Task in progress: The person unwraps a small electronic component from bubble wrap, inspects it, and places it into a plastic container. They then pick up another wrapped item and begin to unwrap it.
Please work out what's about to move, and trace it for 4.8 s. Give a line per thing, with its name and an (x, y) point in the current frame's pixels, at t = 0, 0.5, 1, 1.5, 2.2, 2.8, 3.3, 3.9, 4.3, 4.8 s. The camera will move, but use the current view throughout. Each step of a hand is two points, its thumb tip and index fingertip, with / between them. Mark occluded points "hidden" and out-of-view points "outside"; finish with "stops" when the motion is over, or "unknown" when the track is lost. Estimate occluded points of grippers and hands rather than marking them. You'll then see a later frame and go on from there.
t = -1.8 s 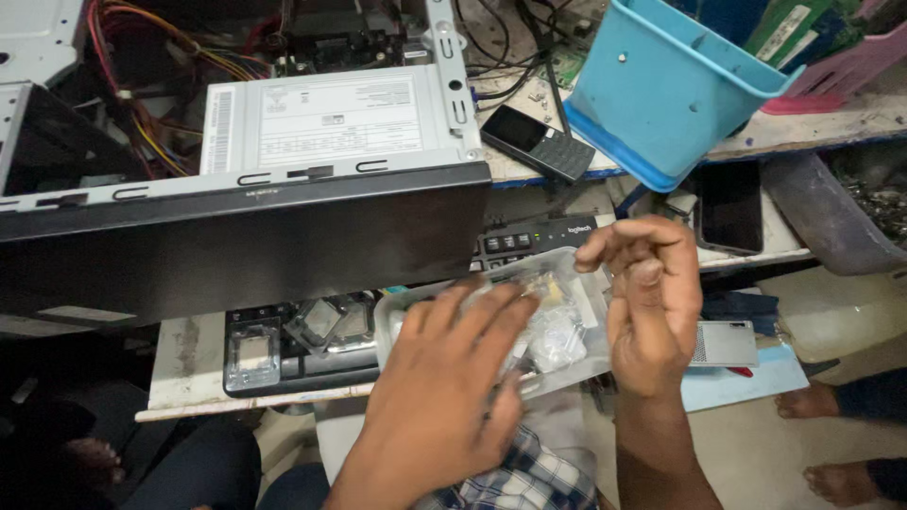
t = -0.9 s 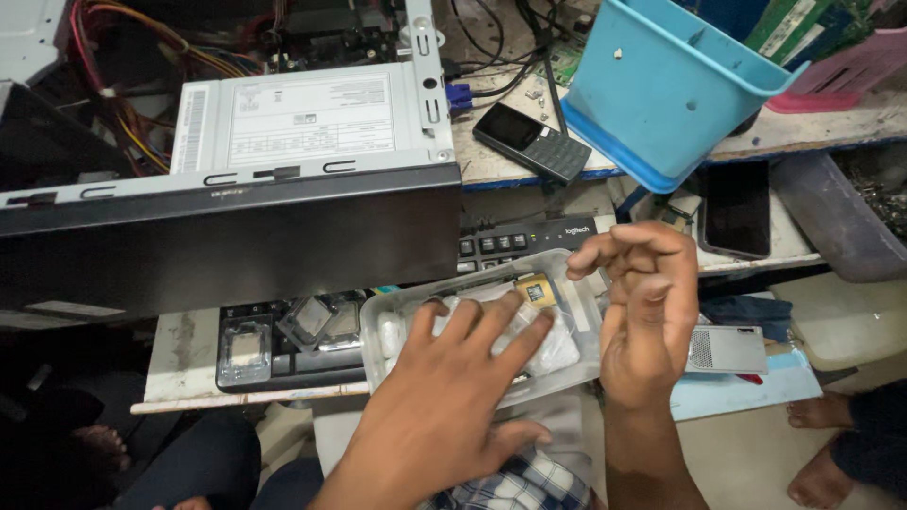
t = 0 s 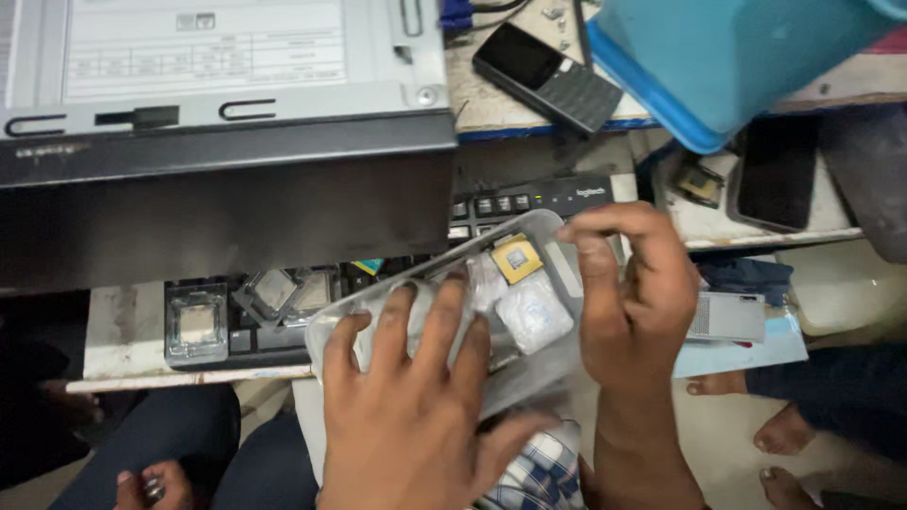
clear plastic container: (453, 323) (449, 339) (457, 349) (466, 355) (476, 345) (468, 344) (469, 338) (465, 335) (465, 332) (457, 352)
left hand: (551, 420)/(471, 319) (508, 439)/(495, 367) (496, 465)/(476, 405) (486, 468)/(496, 355) (476, 470)/(482, 394) (488, 454)/(515, 359) (482, 434)/(469, 366) (500, 445)/(466, 347) (505, 447)/(458, 372) (421, 396)/(437, 330)
right hand: (592, 236)/(590, 228) (544, 274)/(527, 274) (534, 325)/(503, 293) (569, 430)/(546, 375) (579, 412)/(531, 329) (563, 408)/(521, 358) (514, 415)/(501, 301) (520, 458)/(506, 368) (534, 434)/(529, 381) (503, 379)/(511, 320)

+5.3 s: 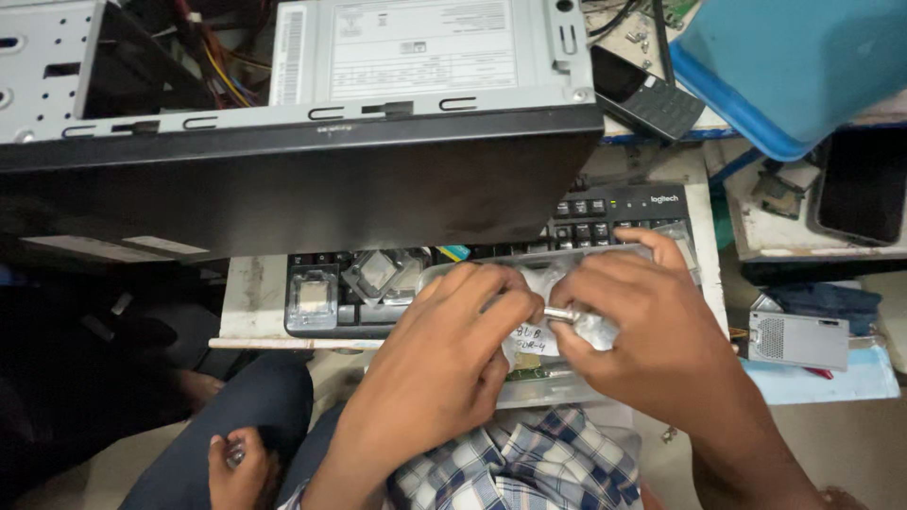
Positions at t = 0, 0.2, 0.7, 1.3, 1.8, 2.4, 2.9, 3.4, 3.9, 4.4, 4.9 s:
clear plastic container: (550, 329) (540, 334) (547, 328) (542, 331) (546, 331) (547, 337) (543, 338) (545, 329) (540, 339) (540, 335) (544, 347)
folded white paper: (553, 288) (553, 288) (553, 288) (553, 288) (553, 288) (541, 306) (568, 283) (618, 247) (584, 338) (563, 333) (777, 291)
left hand: (495, 354)/(527, 314) (490, 367)/(536, 306) (499, 369)/(505, 328) (496, 374)/(502, 336) (509, 362)/(505, 308) (524, 372)/(501, 328) (512, 369)/(512, 316) (524, 360)/(510, 285) (517, 368)/(506, 303) (525, 386)/(527, 368) (484, 339)/(494, 313)
right hand: (558, 329)/(565, 308) (588, 322)/(583, 292) (592, 340)/(575, 327) (573, 388)/(551, 337) (550, 313)/(564, 281) (553, 329)/(562, 287) (561, 290)/(583, 279) (602, 265)/(597, 249) (606, 332)/(587, 316) (594, 328)/(598, 310) (759, 265)/(771, 251)

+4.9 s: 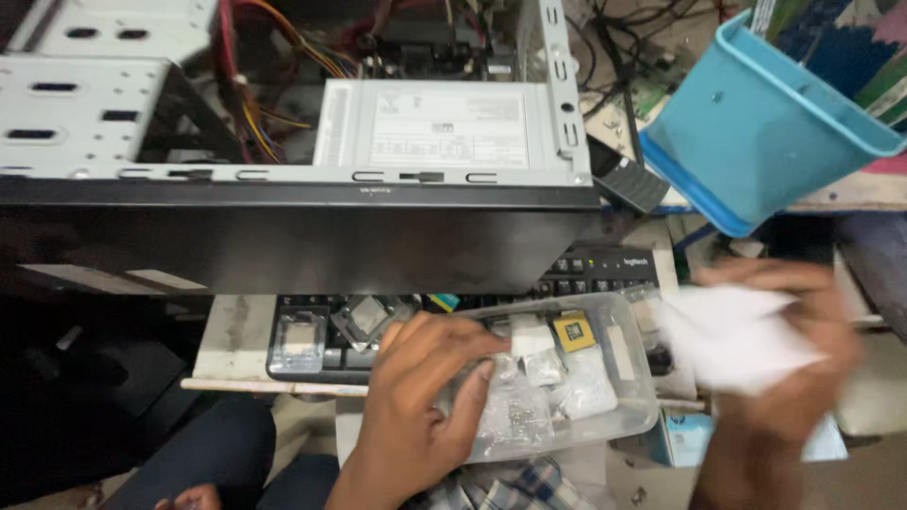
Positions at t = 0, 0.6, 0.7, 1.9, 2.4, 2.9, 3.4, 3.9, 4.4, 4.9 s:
clear plastic container: (539, 380) (529, 362) (533, 357) (528, 352) (524, 361) (535, 353) stops
square bubble-wrapped packet with blue writing: hidden hidden hidden hidden (524, 357) (541, 342) (519, 343) (480, 321) (418, 308) (421, 310)
left hand: (487, 370)/(497, 346) (437, 338)/(454, 322) (424, 346)/(451, 322) (435, 333)/(455, 313) (440, 333)/(456, 317) (516, 376)/(483, 308) (501, 377)/(495, 305) (493, 351)/(458, 290) (434, 342)/(391, 283) (437, 338)/(394, 282)
right hand: (718, 314)/(728, 302) (603, 421)/(569, 354) (510, 428)/(471, 361) (527, 379)/(503, 326) (514, 387)/(492, 328) (555, 369)/(569, 311) (535, 362)/(544, 318) (538, 335)/(546, 300) (510, 388)/(487, 358) (538, 346)/(518, 343)

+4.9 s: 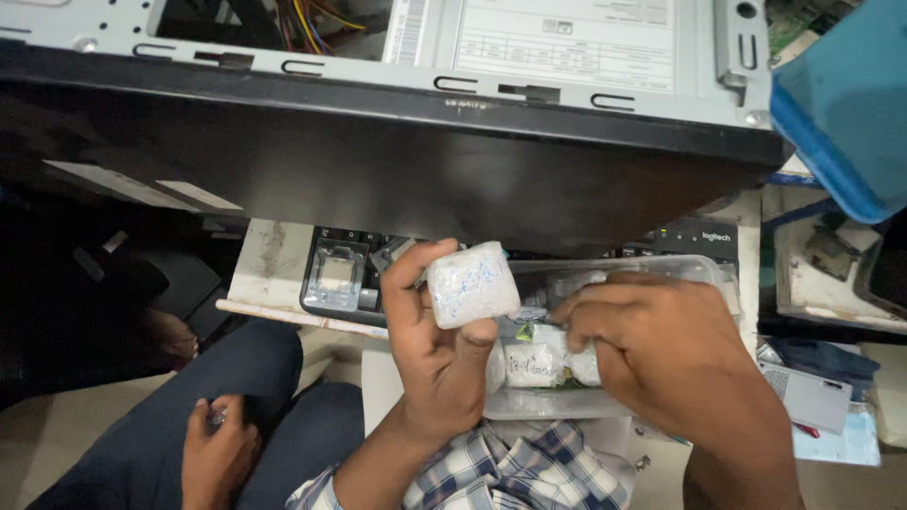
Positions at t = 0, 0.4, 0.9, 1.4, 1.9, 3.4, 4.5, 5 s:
square bubble-wrapped packet with blue writing: (472, 285) (479, 285) (454, 279) (456, 281) (459, 283) (468, 282) (511, 281) (653, 287)
rounded bubble-wrapped bundle: hidden hidden (489, 371) (489, 371) (489, 371) (526, 380) (602, 337) (644, 363)
left hand: (489, 322)/(442, 247) (496, 326)/(449, 247) (468, 326)/(426, 244) (469, 323)/(427, 245) (474, 330)/(431, 244) (485, 322)/(439, 244) (532, 323)/(490, 250) (577, 374)/(540, 260)
right hand: (596, 340)/(571, 332) (555, 391)/(545, 347) (554, 351)/(519, 319) (550, 365)/(520, 333) (548, 378)/(534, 347) (546, 385)/(536, 344) (591, 344)/(624, 290) (661, 303)/(683, 249)

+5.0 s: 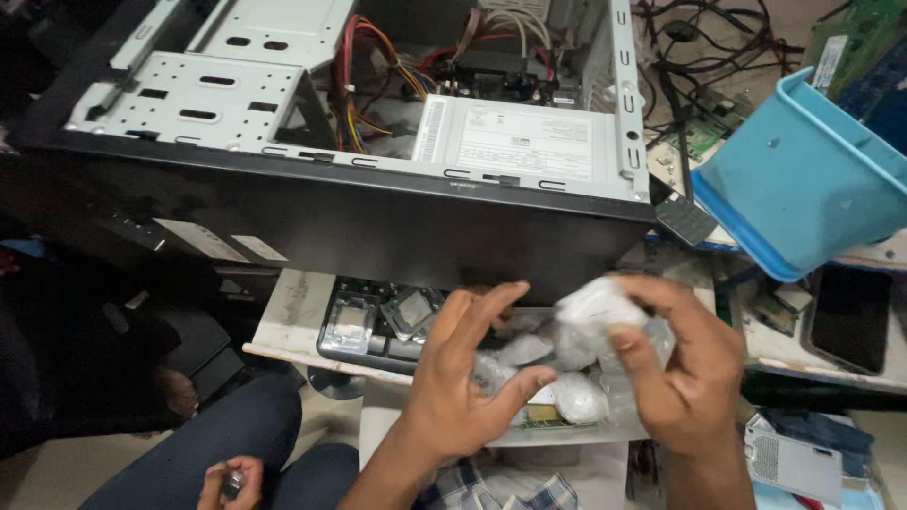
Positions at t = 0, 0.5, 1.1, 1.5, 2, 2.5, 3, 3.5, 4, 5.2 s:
rounded bubble-wrapped bundle: (578, 344) (542, 330) stops
oval bubble-wrapped packet: (578, 398) (578, 398) (551, 378) (501, 371) stops
left hand: (549, 379)/(518, 291) (520, 346)/(516, 341) (488, 330)/(504, 320) (489, 335)/(500, 321) (490, 331)/(503, 331) (493, 329)/(504, 330) (493, 329)/(504, 332) (495, 328)/(503, 330) (494, 330)/(504, 331) (506, 335)/(512, 335)
right hand: (607, 323)/(619, 283) (583, 353)/(592, 337) (552, 397)/(546, 357) (618, 395)/(612, 352) (560, 385)/(575, 357) (677, 379)/(651, 357) (614, 368)/(579, 347) (583, 397)/(602, 370) (570, 365)/(580, 336) (566, 351)/(586, 324)

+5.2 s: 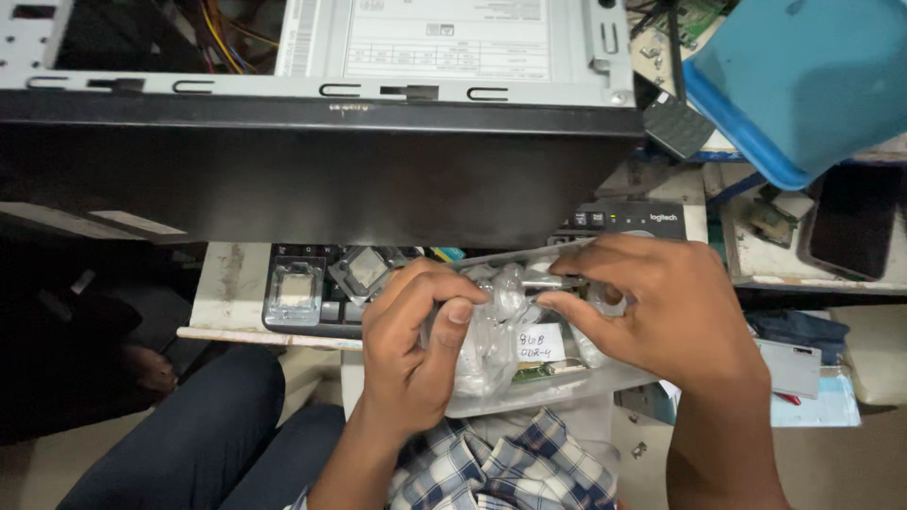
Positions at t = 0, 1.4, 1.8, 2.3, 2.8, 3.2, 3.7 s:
processor in clear case: (553, 283) (595, 269) hidden hidden hidden hidden hidden
left hand: (466, 302)/(476, 298) (476, 309)/(484, 306) (473, 308)/(481, 302) (466, 304)/(473, 300) (442, 301)/(444, 290) (431, 299)/(435, 278) (474, 406)/(453, 306)
right hand: (544, 304)/(567, 269) (627, 255)/(653, 234) (556, 330)/(552, 278) (571, 350)/(540, 283) (587, 347)/(500, 327) (627, 320)/(588, 313) (650, 421)/(611, 358)

